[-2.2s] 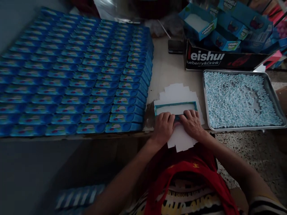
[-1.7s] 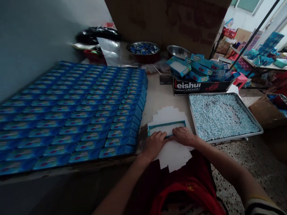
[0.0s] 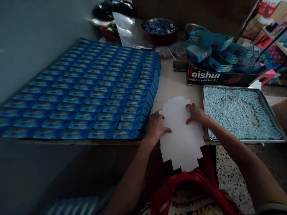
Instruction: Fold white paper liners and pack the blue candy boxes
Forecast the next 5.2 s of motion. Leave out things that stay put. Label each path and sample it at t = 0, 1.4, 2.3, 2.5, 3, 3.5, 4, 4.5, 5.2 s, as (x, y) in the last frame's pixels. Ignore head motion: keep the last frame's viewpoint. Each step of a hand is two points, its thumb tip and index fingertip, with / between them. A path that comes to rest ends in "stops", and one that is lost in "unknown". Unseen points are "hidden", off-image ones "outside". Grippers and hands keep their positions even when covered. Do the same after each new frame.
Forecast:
blue candy box with white inside: (181, 134) (184, 136) (181, 137) (180, 138) (181, 140) (180, 138) (169, 138) (191, 136) (180, 146)
left hand: (170, 131)/(164, 118) (166, 121)/(166, 114) (171, 109)/(169, 106) (169, 109)/(171, 114) (173, 116)/(173, 112) (171, 117)/(169, 111) (153, 143)/(154, 136) (172, 133)/(161, 125) (173, 138)/(176, 124)
right hand: (186, 124)/(186, 108) (205, 116)/(205, 109) (188, 112)/(187, 109) (188, 115)/(186, 110) (185, 114)/(181, 110) (174, 115)/(173, 114) (181, 114)/(177, 111) (201, 144)/(205, 136) (191, 131)/(188, 122)

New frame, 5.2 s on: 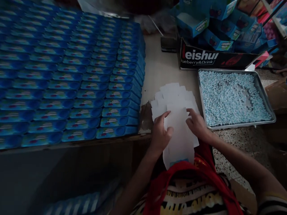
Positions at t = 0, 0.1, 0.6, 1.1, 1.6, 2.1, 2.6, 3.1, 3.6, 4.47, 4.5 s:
blue candy box with white inside: (178, 136) (179, 135) (182, 138) (182, 137) (183, 138) (182, 138) (184, 131) (168, 112) (168, 114) (174, 131) (174, 132)
left hand: (171, 129)/(173, 114) (170, 129)/(173, 116) (178, 123)/(181, 115) (175, 114)/(170, 108) (172, 116)/(173, 112) (169, 120)/(167, 112) (160, 137)/(169, 137) (173, 113)/(172, 118) (174, 125)/(168, 122) (169, 119)/(167, 125) (171, 119)/(168, 124)
right hand: (189, 120)/(185, 111) (190, 121)/(186, 112) (192, 122)/(186, 115) (187, 115)/(183, 112) (184, 122)/(183, 104) (176, 117)/(176, 114) (169, 109)/(170, 114) (188, 115)/(184, 113) (176, 122)/(178, 116) (196, 127)/(183, 125) (195, 125)/(184, 125)

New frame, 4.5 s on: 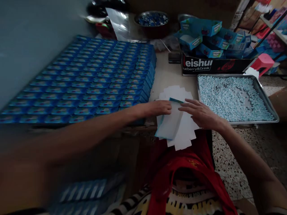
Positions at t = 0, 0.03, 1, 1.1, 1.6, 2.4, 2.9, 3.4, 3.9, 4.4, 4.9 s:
blue candy box with white inside: (170, 120) (170, 121) (170, 109) (170, 110) (175, 103) (228, 24) stops
blue candy box with white inside: hidden hidden (175, 127) (175, 127) (175, 127) (175, 127) (175, 115) (176, 114) (179, 101) (177, 127) (174, 124)
left hand: (168, 113)/(165, 117) (169, 113)/(166, 116) (171, 120)/(169, 120) (172, 121)/(169, 121) (164, 114)/(161, 108) (173, 105)/(166, 94) (169, 90)/(168, 86) (162, 92)/(161, 93) (155, 82)/(155, 76) (167, 115)/(174, 106) (165, 108)/(170, 103)
right hand: (188, 117)/(177, 114) (188, 116)/(178, 115) (176, 121)/(179, 118) (176, 120)/(179, 118) (183, 110)/(183, 110) (188, 73)/(188, 71) (188, 99)/(186, 91) (186, 101)/(187, 89) (194, 95)/(194, 89) (186, 114)/(184, 108) (186, 116)/(186, 108)

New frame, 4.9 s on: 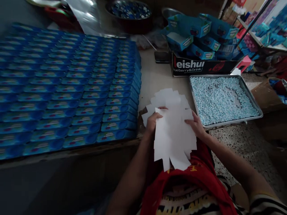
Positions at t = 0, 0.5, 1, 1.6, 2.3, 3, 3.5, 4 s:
blue candy box with white inside: (175, 134) (180, 138) (180, 139) (178, 136) (180, 136) (175, 137) (161, 128) (171, 137)
left hand: (163, 117)/(167, 110) (165, 122)/(168, 113) (169, 121)/(172, 113) (162, 110)/(161, 113) (164, 117)/(160, 112) (150, 118)/(154, 118) (145, 147)/(152, 135) (157, 116)/(151, 113)
right hand: (186, 122)/(184, 113) (183, 116)/(181, 110) (180, 116)/(176, 115) (179, 115)/(173, 105) (168, 115)/(169, 113) (166, 115)/(163, 117) (177, 100)/(176, 99) (196, 143)/(207, 144)

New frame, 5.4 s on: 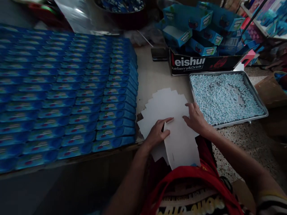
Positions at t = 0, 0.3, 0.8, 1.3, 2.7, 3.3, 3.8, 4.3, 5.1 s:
blue candy box with white inside: (181, 142) (183, 146) (181, 141) (183, 141) (174, 122) (171, 121) (171, 122) (168, 130) (166, 120)
left hand: (168, 132)/(173, 119) (169, 131)/(175, 123) (172, 125)/(170, 122) (167, 116)/(170, 120) (169, 133)/(169, 133) (176, 131)/(172, 126) (170, 132)/(170, 132) (172, 114)/(170, 117) (168, 129)/(165, 128)
right hand: (183, 117)/(181, 106) (186, 125)/(180, 119) (183, 121)/(179, 117) (182, 122)/(179, 110) (149, 115)/(147, 113) (180, 130)/(180, 127) (177, 130)/(181, 125) (186, 128)/(183, 129) (178, 129)/(176, 125)

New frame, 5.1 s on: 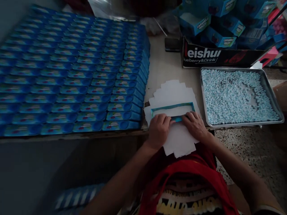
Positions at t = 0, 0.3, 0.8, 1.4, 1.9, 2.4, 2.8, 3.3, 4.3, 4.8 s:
blue candy box with white inside: (173, 112) (172, 114) (178, 112) outside outside stops
flat white die-cut box blank: (179, 139) (179, 139) (179, 139) (179, 139) (175, 122) (176, 121) (175, 119) (184, 125) (184, 117) (186, 108)
left hand: (174, 120)/(171, 120) (175, 123)/(172, 122) (167, 119)/(167, 115) (173, 97)/(166, 84) (170, 108)/(161, 91) (171, 110)/(160, 92) (163, 100)/(151, 86) (172, 101)/(166, 98) (165, 93)/(161, 93) (162, 83)/(153, 79)
right hand: (183, 122)/(182, 118) (180, 122)/(184, 120) (191, 125)/(186, 125) outside (179, 109)/(174, 91) (182, 108)/(176, 91) (184, 94)/(181, 91) (199, 106)/(198, 100) (191, 94)/(196, 84) (200, 94)/(199, 85)

